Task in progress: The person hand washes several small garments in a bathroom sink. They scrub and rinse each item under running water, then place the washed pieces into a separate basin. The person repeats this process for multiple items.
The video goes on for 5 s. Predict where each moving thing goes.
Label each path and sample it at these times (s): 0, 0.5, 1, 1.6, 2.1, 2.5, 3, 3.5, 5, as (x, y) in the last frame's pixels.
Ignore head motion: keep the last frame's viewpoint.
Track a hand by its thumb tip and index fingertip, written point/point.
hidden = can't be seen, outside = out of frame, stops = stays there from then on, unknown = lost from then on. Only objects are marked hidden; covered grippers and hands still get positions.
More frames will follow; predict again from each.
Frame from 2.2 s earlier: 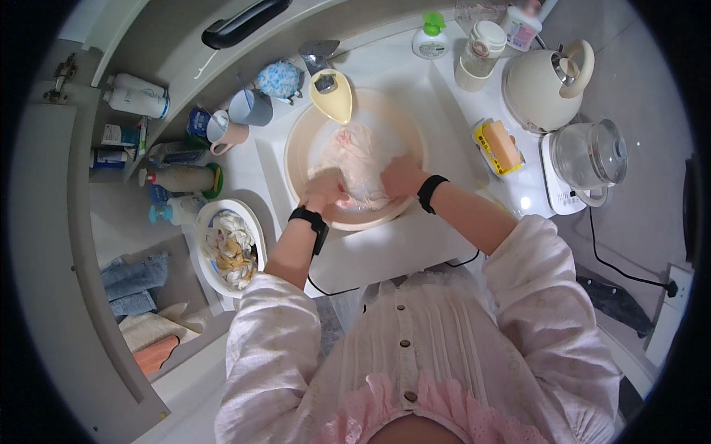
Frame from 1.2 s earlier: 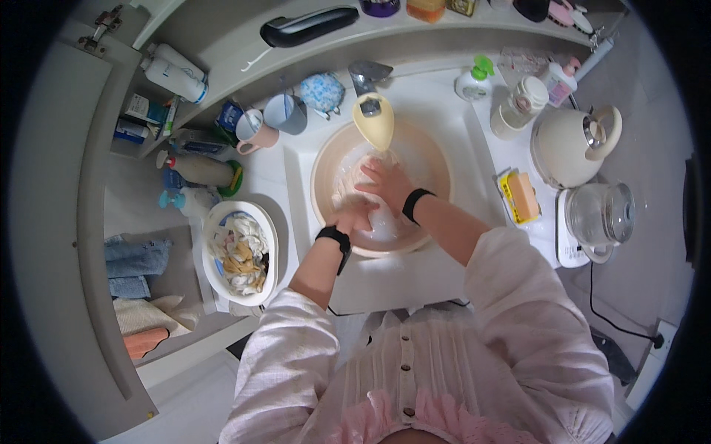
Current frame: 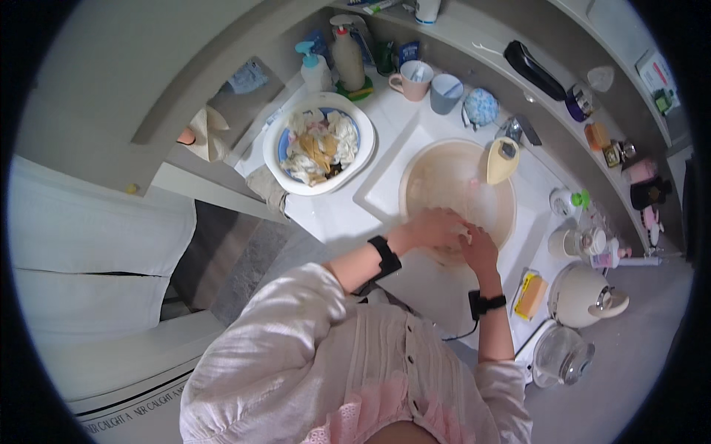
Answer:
beige plastic basin: (458, 202) (458, 202) (458, 202) (458, 202) (458, 202) (458, 202) (458, 202) (458, 202) (437, 186)
pale pink garment: (450, 205) (450, 205) (450, 205) (450, 205) (450, 205) (450, 205) (450, 205) (450, 205) (426, 181)
white and blue basin: (319, 143) (319, 143) (330, 170) (349, 209) (397, 254) (439, 292) (472, 308) stops
bunch of small white, yellow and pink garments: (319, 147) (319, 147) (328, 174) (347, 214) (393, 256) (437, 296) (470, 311) stops
left hand: (453, 240)/(462, 223) (358, 164)/(371, 169) (342, 207)/(355, 208) (364, 249)/(383, 252) (325, 211)/(329, 200) (391, 250)/(397, 239) (432, 277)/(436, 263) (410, 184)/(401, 180) (395, 171)/(396, 163)
right hand: (461, 237)/(463, 233) (460, 237)/(460, 232) (467, 245)/(468, 239) (395, 217)/(394, 222) (430, 282)/(428, 274) (471, 327)/(469, 322) (499, 340)/(508, 334) (480, 299)/(487, 279) (472, 225)/(473, 225)

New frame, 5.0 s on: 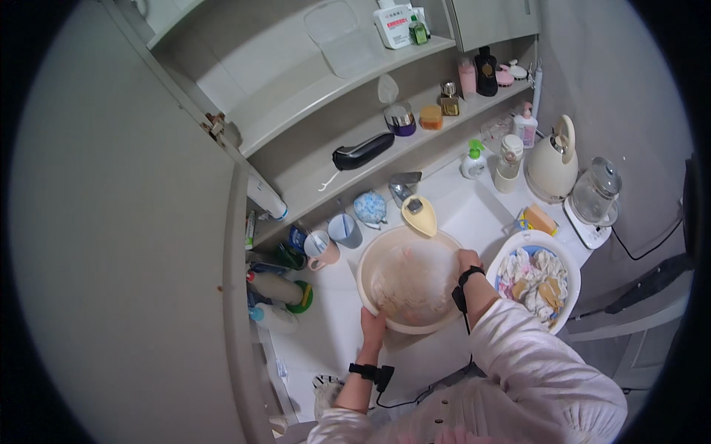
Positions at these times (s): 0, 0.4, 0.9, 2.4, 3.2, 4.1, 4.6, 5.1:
beige plastic basin: (414, 280) (402, 286) (373, 304) (337, 339) stops
pale pink garment: (407, 286) (400, 292) (373, 311) (345, 340) stops
white and blue basin: (533, 283) (533, 283) (533, 283) (533, 283) (526, 288) (447, 275) stops
bunch of small white, yellow and pink garments: (533, 284) (533, 284) (533, 284) (533, 284) (533, 291) (449, 277) (449, 274) (459, 265)
left hand: (385, 309)/(379, 304) (371, 318)/(363, 312) (338, 354)/(332, 346) (364, 371)/(363, 373) (508, 327)/(489, 325) (415, 286)/(406, 285) (460, 285)/(447, 279) (430, 245)/(433, 244)
right hand: (460, 260)/(461, 259) (451, 272)/(451, 270) (422, 288)/(425, 276) (414, 334)/(407, 323) (561, 267)/(560, 246) (484, 277)/(488, 267) (428, 204)/(419, 194) (444, 232)/(440, 238)

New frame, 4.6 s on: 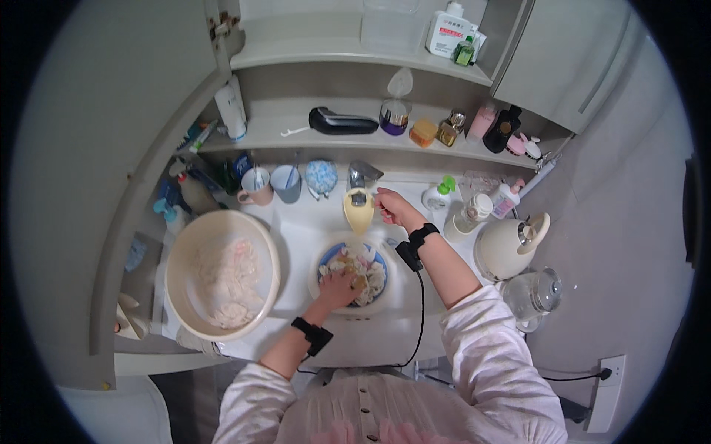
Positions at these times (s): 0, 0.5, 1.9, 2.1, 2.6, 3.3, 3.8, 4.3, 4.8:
left hand: (360, 291)/(353, 279) (356, 240)/(360, 240) (356, 236)/(353, 235) (355, 235)/(354, 234) (351, 236)/(350, 236) (353, 237)/(360, 239) (356, 238)/(357, 239) (336, 241)/(337, 245) (339, 238)/(341, 244)
right hand: (375, 203)/(374, 190) (376, 236)/(369, 239) (357, 236)/(345, 239) (354, 237)/(343, 241) (348, 237)/(341, 237) (366, 237)/(356, 244) (360, 241)/(345, 243) (338, 249)/(336, 248) (343, 235)/(344, 241)

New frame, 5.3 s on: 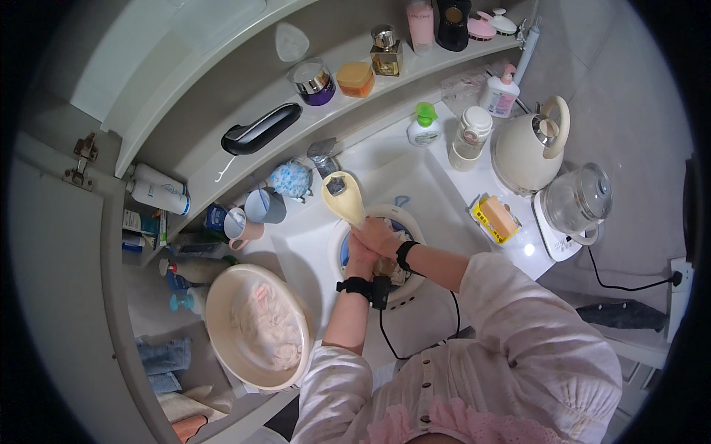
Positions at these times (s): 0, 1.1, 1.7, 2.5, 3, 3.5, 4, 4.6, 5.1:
bunch of small white, yellow and pink garments: (389, 262) (384, 264) (377, 267) (376, 274) (373, 282) (376, 277) stops
left hand: (354, 220)/(371, 213) (373, 265)/(363, 243) (384, 273)/(373, 252) (387, 271)/(374, 249) (387, 273)/(373, 250) (387, 273)/(373, 251) (387, 273)/(372, 251) (385, 271)/(375, 253) (380, 258)/(371, 249)
right hand: (353, 228)/(360, 227) (369, 237)/(370, 238) (405, 264)/(387, 249) (409, 267)/(390, 244) unknown

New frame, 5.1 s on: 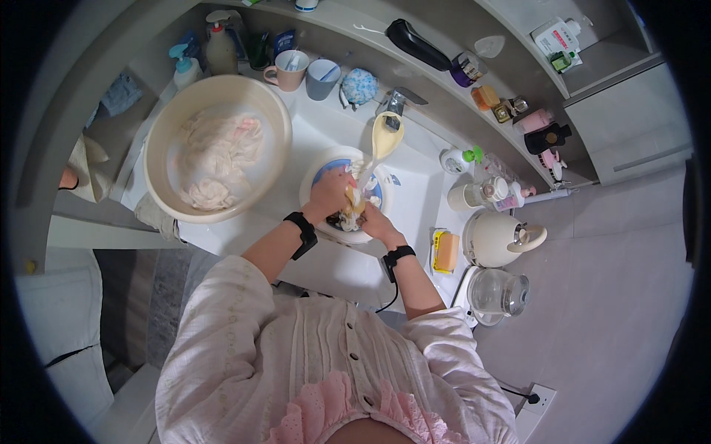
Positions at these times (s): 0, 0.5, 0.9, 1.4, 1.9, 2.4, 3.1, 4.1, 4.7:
left hand: (349, 197)/(350, 186) (337, 202)/(346, 186) (330, 221)/(349, 204) (323, 224)/(347, 203) (337, 216)/(344, 182) (326, 227)/(341, 182) (332, 207)/(340, 175) (328, 228)/(332, 186) (333, 216)/(344, 182)
right hand: (357, 221)/(356, 203) (370, 205)/(377, 187) (343, 222)/(345, 184) (335, 219)/(342, 184) (338, 208)/(350, 185) (336, 227)/(352, 182) (337, 204)/(350, 180) (334, 217)/(351, 178) (348, 213)/(359, 191)

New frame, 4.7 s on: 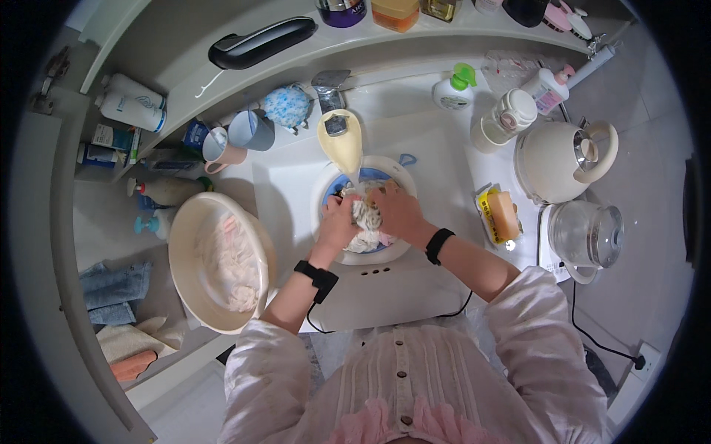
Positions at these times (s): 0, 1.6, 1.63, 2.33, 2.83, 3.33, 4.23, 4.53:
left hand: (365, 236)/(354, 197) (367, 241)/(348, 190) (366, 240)/(349, 189) (356, 225)/(353, 193) (370, 251)/(357, 196) (360, 216)/(352, 191) (367, 248)/(356, 200) (360, 217)/(349, 195)
right hand: (375, 226)/(374, 196) (374, 239)/(364, 193) (375, 238)/(364, 193) (366, 226)/(382, 191) (374, 239)/(368, 194) (363, 212)/(372, 180) (375, 232)/(364, 196) (370, 210)/(366, 185)

